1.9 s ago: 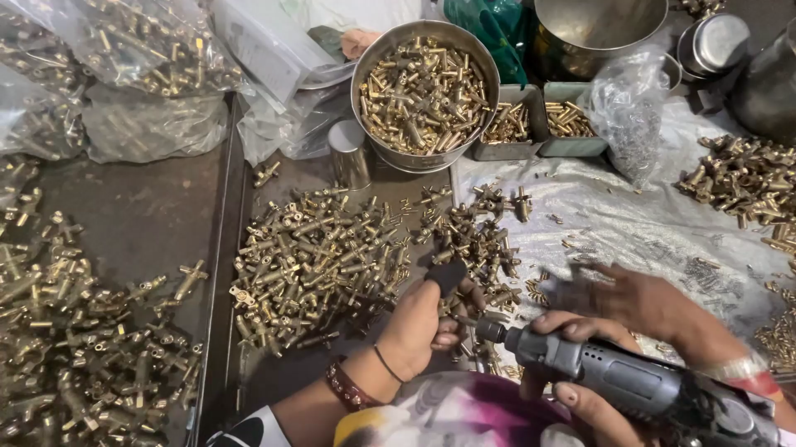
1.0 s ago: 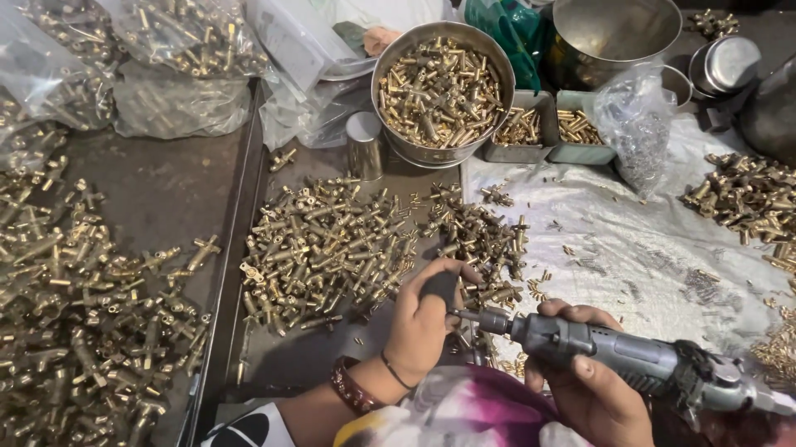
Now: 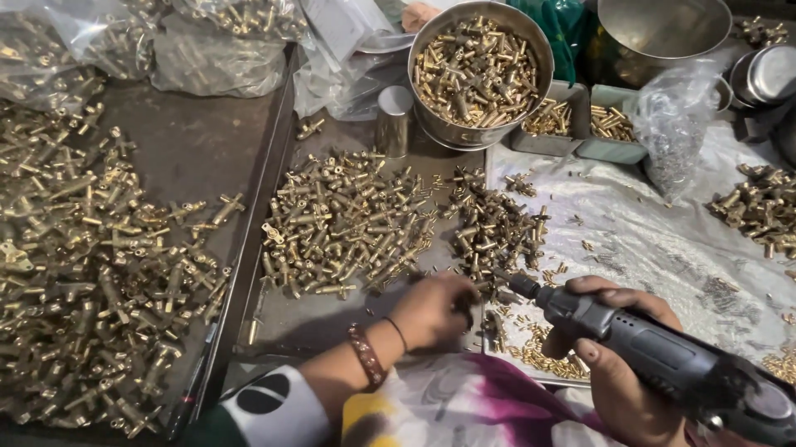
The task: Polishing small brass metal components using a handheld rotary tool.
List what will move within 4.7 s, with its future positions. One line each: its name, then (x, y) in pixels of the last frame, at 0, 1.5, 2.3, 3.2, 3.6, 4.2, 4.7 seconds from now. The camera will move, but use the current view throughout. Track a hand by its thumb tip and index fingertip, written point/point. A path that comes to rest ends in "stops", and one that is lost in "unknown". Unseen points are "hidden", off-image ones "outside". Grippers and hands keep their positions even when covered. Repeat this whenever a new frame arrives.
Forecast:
gray handheld rotary tool: (653, 355) (580, 345) (654, 348) (605, 324) (589, 336) (573, 339) (539, 352)
small brass fitting: hidden hidden (494, 294) (447, 271) (445, 269) hidden hidden
left hand: (461, 317)/(479, 305) (412, 299)/(442, 298) (485, 293)/(499, 281) (440, 231)/(464, 259) (438, 236)/(464, 254) (435, 258)/(457, 270) (469, 247)/(474, 221)
right hand: (580, 351)/(609, 302) (544, 364)/(533, 314) (602, 342)/(621, 303) (556, 336)/(565, 287) (532, 349)/(549, 301) (523, 346)/(536, 303) (473, 356)/(488, 316)

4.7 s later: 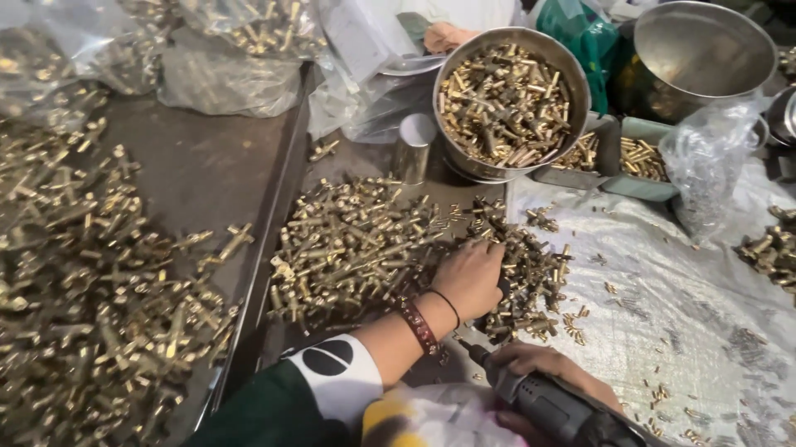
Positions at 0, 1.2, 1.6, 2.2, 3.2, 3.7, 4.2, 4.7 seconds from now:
gray handheld rotary tool: (570, 415) (635, 405) (628, 404) (640, 391) (650, 388) (638, 372) (602, 390) (561, 399)
left hand: (489, 284)/(494, 256) (472, 286)/(491, 299) (465, 278)/(490, 291) (465, 292)/(498, 288) (466, 275)/(495, 292) (460, 305)/(497, 289) (397, 244)/(389, 236) (464, 243)/(475, 229)
right hand: (496, 412)/(514, 371) (566, 404)/(588, 357) (562, 409)/(587, 359) (589, 396)/(595, 342) (606, 401)/(606, 342) (605, 376)/(593, 328) (535, 394)/(548, 352) (496, 404)/(512, 359)

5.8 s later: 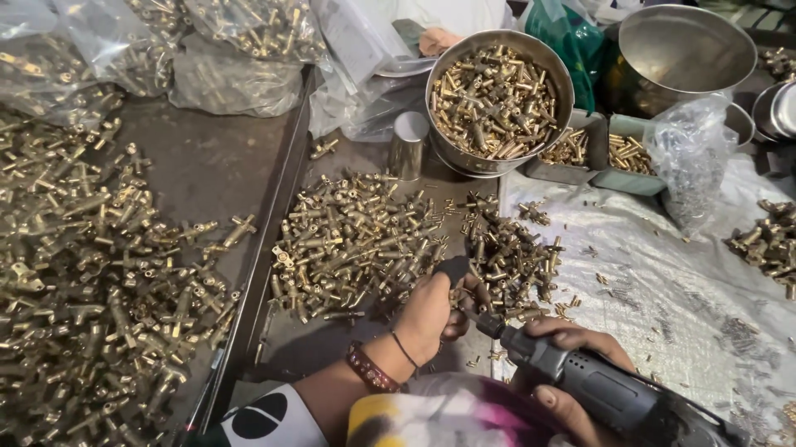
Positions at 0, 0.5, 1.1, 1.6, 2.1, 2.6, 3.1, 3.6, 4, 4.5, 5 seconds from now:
gray handheld rotary tool: (601, 386) (571, 425) (566, 434) (569, 413) (540, 384) (548, 380) (549, 370) (619, 385) (632, 396) (630, 371) (630, 371)
small brass fitting: (459, 298) (461, 314) (462, 320) hidden hidden hidden hidden hidden hidden hidden hidden
small brass fitting: hidden hidden hidden hidden hidden hidden hidden (467, 303) (465, 311) (457, 318) (465, 320)
left hand: (457, 269)/(470, 286) (472, 291)/(491, 310) (479, 290)/(494, 317) (467, 298)/(477, 321) (410, 235)/(420, 223) (471, 218)/(467, 200) (451, 234)/(464, 218) (462, 282)/(476, 290) (467, 280)/(478, 296) (457, 275)/(484, 296) (458, 299)/(492, 295)
right hand: (537, 387)/(559, 344) (530, 422)/(532, 385) (540, 445)/(517, 409) (542, 404)/(527, 378) (504, 398)/(500, 339) (522, 366)/(507, 339) (521, 364)/(508, 335) (541, 389)/(559, 348) (576, 402)/(590, 348) (604, 380)/(593, 329) (601, 375)/(588, 324)

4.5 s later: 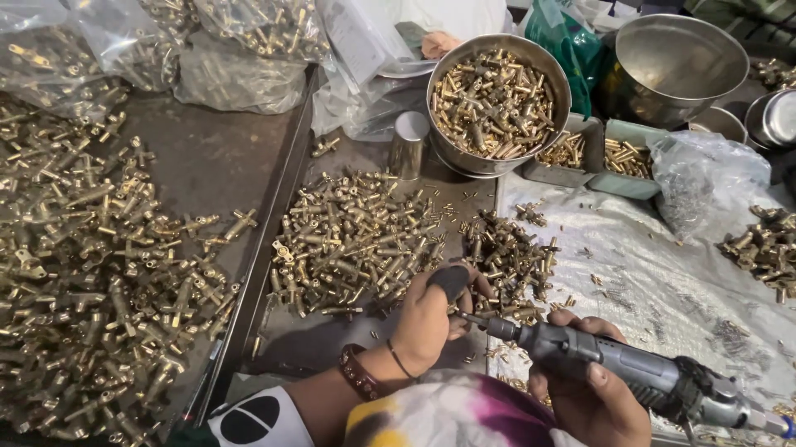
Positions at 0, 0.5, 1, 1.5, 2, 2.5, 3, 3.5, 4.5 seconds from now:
gray handheld rotary tool: (624, 365) (625, 365) (599, 375) (549, 396) (585, 381) (614, 390) (620, 377) (620, 381) (598, 380)
small brass fitting: hidden hidden hidden hidden (451, 272) (462, 305) (461, 310) (465, 314) hidden
left hand: (457, 270)/(484, 291) (458, 294)/(491, 290) (425, 270)/(438, 269) (471, 267)/(487, 259) (462, 252)/(476, 250) (467, 278)/(480, 297) (456, 275)/(484, 284) (461, 290)/(490, 292) (459, 272)/(471, 259)
right hand: (599, 374)/(589, 324) (597, 369)/(584, 320) (563, 381)/(564, 335) (493, 402)/(507, 360) (524, 383)/(543, 346) (555, 396)/(572, 347) (582, 388)/(584, 334) (575, 387)/(577, 338) (538, 387)/(553, 351)

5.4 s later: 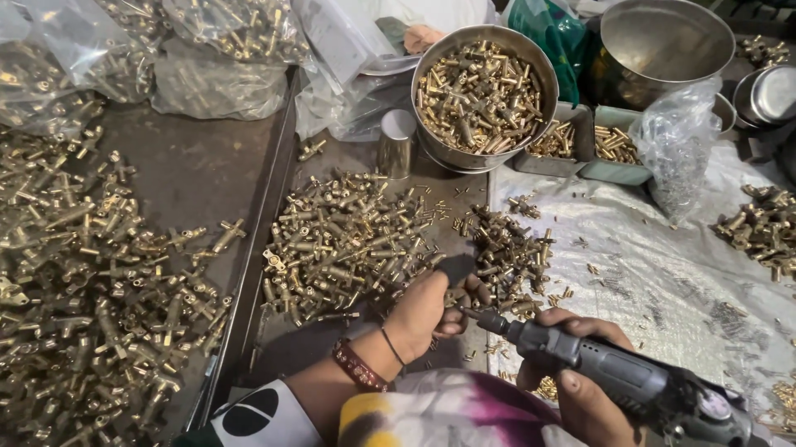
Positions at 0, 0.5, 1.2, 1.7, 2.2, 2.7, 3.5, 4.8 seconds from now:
gray handheld rotary tool: (609, 370) (619, 361) (607, 367) (618, 377) (620, 391) (576, 422) (556, 368) (653, 362)
small brass fitting: (455, 299) (456, 300) (451, 309) (448, 306) (457, 318) (452, 322) hidden hidden
left hand: (461, 269)/(478, 294) (462, 273)/(485, 287) (455, 287)/(481, 298) (460, 275)/(481, 293) (465, 294)/(489, 304) (476, 299)/(485, 325) (550, 410)/(564, 335) (456, 264)/(481, 279)
right hand: (567, 377)/(572, 327) (590, 373)/(583, 321) (577, 378)/(572, 327) (574, 391)/(577, 333) (562, 391)/(573, 346) (539, 424)/(539, 395) (540, 394)/(540, 376) (586, 369)/(604, 315)

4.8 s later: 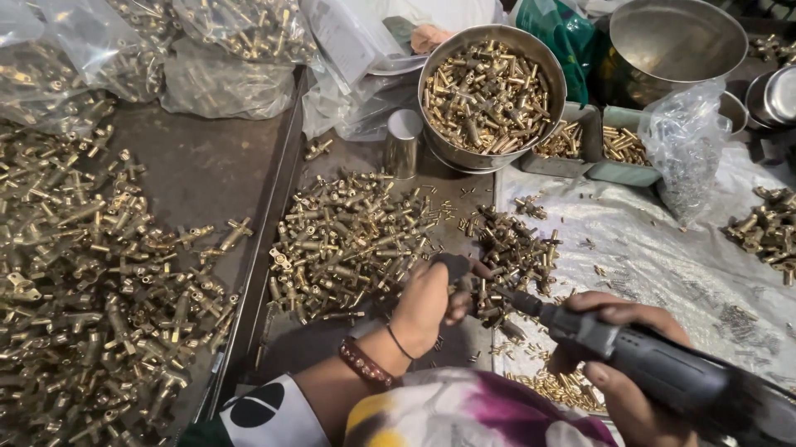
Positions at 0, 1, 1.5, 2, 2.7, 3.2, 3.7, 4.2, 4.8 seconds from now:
gray handheld rotary tool: (657, 365) (636, 360) (634, 364) (634, 361) (579, 365) (584, 372) (616, 375) (622, 375) (626, 368)
small brass fitting: (465, 287) (465, 310) (464, 312) (463, 310) hidden hidden hidden hidden hidden
small brass fitting: hidden hidden hidden hidden (523, 347) (501, 329) (451, 311) (446, 308) (450, 318)
left hand: (458, 264)/(483, 280) (467, 287)/(503, 282) (461, 288)/(499, 286) (463, 281)/(495, 286) (564, 399)/(563, 336) (527, 350)/(541, 317) (459, 273)/(487, 298) (453, 273)/(488, 289) (453, 304)/(489, 296)
right hand: (588, 371)/(607, 317) (611, 370)/(600, 317) (601, 378)/(591, 321) (602, 373)/(593, 316) unknown

